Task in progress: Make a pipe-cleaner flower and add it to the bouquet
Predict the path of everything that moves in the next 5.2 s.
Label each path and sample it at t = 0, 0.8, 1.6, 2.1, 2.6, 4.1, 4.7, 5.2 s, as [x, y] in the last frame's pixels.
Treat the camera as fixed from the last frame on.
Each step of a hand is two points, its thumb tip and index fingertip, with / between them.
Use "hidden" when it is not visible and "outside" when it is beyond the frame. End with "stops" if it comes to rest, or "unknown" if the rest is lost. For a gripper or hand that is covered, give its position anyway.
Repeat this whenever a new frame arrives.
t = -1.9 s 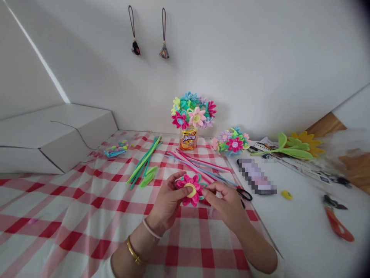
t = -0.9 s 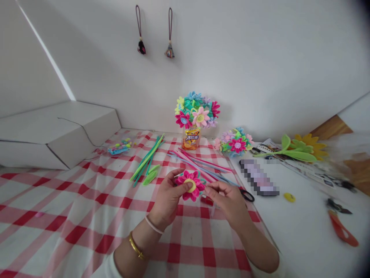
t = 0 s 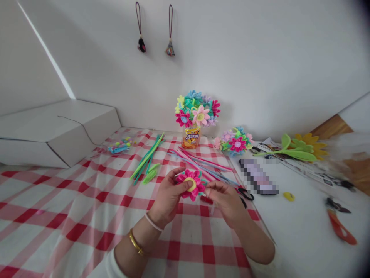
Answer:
pink pipe-cleaner flower with yellow center and teal leaves: [190, 185] [190, 184] [191, 185] [186, 174] [198, 177] [199, 189] stops
left hand: [193, 181]/[185, 169] [193, 180]/[184, 168] [193, 181]/[184, 168] [185, 175]/[179, 169] [195, 183]/[192, 174] [200, 190]/[194, 171] [196, 183]/[195, 183] [193, 181]/[193, 184]
right hand: [205, 189]/[205, 191] [204, 189]/[202, 189] [205, 187]/[205, 191] [206, 181]/[204, 180] [205, 183]/[203, 176] [201, 189]/[201, 182] [203, 187]/[205, 183] [203, 186]/[206, 183]

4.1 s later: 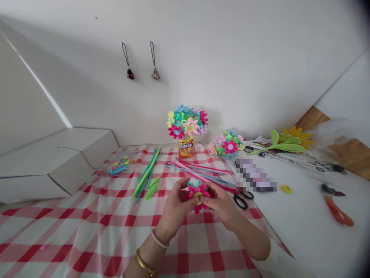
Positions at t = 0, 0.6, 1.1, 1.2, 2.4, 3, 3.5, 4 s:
pink pipe-cleaner flower with yellow center and teal leaves: [198, 196] [200, 193] [200, 194] [201, 194] [188, 192] [200, 190] [201, 193] [202, 201]
left hand: [199, 197]/[191, 180] [194, 191]/[193, 191] [191, 189]/[192, 192] [192, 190]/[191, 187] [187, 190]/[193, 193] [182, 183]/[194, 188] [202, 204]/[200, 193] [204, 209]/[197, 203]
right hand: [199, 196]/[199, 189] [201, 193]/[203, 189] [201, 193]/[204, 189] [202, 192]/[204, 187] [200, 193]/[197, 192] [202, 193]/[201, 192] [199, 198]/[199, 194] [202, 195]/[200, 201]

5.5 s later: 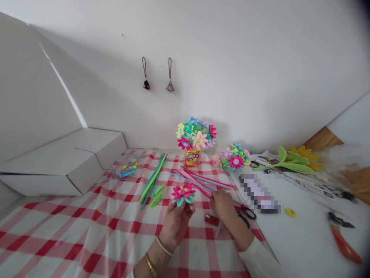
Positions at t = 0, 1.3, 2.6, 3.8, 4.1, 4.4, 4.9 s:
pink pipe-cleaner flower with yellow center and teal leaves: [183, 194] [173, 188] [192, 201] [194, 200] [195, 200] [192, 198] [192, 198]
hot pink pipe cleaner: [214, 193] [206, 194] [233, 213] [235, 212] [235, 213] [236, 212] [217, 204]
left hand: [187, 200]/[186, 202] [178, 192]/[177, 194] [194, 203]/[192, 208] [197, 207]/[197, 207] [197, 206]/[198, 208] [194, 204]/[194, 206] [191, 203]/[192, 203]
right hand: [214, 197]/[211, 199] [225, 192]/[219, 194] [204, 206]/[201, 208] [204, 206]/[202, 211] [203, 206]/[201, 209] [207, 205]/[202, 206] [207, 206]/[204, 210]

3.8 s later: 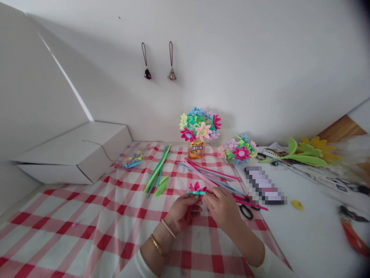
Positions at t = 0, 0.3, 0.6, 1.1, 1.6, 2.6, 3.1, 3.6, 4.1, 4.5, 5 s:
pink pipe-cleaner flower with yellow center and teal leaves: [197, 190] [198, 190] [195, 188] [194, 187] [197, 189] [200, 191] [201, 201] [196, 192] [204, 201] [192, 185] [212, 211]
hot pink pipe cleaner: [238, 202] [238, 203] [239, 202] [220, 194] [237, 193] hidden hidden [197, 209] [198, 204] [200, 200] [197, 202]
left hand: [199, 196]/[200, 196] [200, 196]/[200, 197] [197, 193]/[196, 195] [194, 192]/[195, 193] [201, 195]/[201, 197] [199, 205]/[202, 209] [198, 202]/[194, 215] [193, 198]/[195, 204] [203, 206]/[198, 215] [190, 189]/[191, 197] [204, 209]/[207, 217]
right hand: [206, 196]/[205, 200] [206, 196]/[204, 199] [210, 195]/[205, 196] [210, 195]/[207, 200] [206, 194]/[204, 198] [209, 206]/[204, 209] [204, 190]/[206, 195] [202, 213]/[201, 219] [205, 195]/[205, 201] [204, 203]/[203, 207] [206, 192]/[208, 198]

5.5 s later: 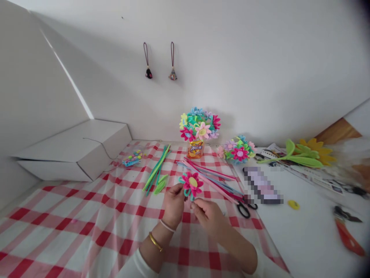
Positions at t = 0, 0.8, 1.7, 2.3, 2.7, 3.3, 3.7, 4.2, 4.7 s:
pink pipe-cleaner flower with yellow center and teal leaves: [192, 185] [200, 191] [195, 186] [204, 203] [203, 199] [198, 188] [196, 186] [195, 186] [219, 219]
hot pink pipe cleaner: [193, 202] [207, 211] [206, 210] hidden hidden [195, 208] [197, 204] [198, 204] [208, 199]
left hand: [188, 189]/[189, 193] [199, 193]/[199, 196] [195, 189]/[194, 194] [203, 209]/[203, 213] [197, 201]/[198, 209] [194, 192]/[195, 196] [193, 188]/[194, 192] [192, 190]/[195, 190] [208, 217]/[216, 225]
right hand: [193, 207]/[197, 216] [204, 193]/[204, 183] [203, 200]/[208, 213] [212, 207]/[207, 212] [206, 200]/[211, 207] [197, 211]/[195, 214] [200, 210]/[198, 213] [203, 210]/[198, 210] [208, 193]/[208, 198]

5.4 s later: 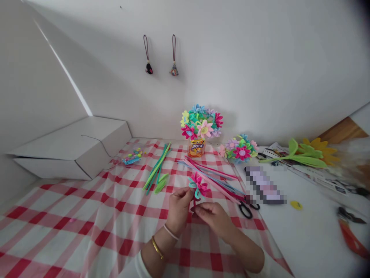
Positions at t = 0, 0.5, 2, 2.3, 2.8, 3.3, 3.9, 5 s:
pink pipe-cleaner flower with yellow center and teal leaves: [198, 185] [196, 185] [199, 190] [198, 190] [192, 187] [202, 199] [204, 198] [204, 189]
hot pink pipe cleaner: [194, 205] [198, 200] [200, 213] [208, 204] [205, 211] [219, 230] [220, 222] [203, 221]
left hand: [194, 188]/[197, 193] [195, 189]/[194, 191] [198, 196]/[197, 195] [202, 196]/[199, 192] [196, 192]/[198, 188] [206, 203]/[210, 202] [204, 203]/[208, 203] [207, 202]/[203, 196]
right hand: [194, 208]/[192, 217] [201, 200]/[198, 204] [214, 202]/[212, 207] [213, 203]/[211, 212] [210, 203]/[202, 216] [206, 212]/[204, 217] [206, 208]/[206, 207] [210, 195]/[209, 195]

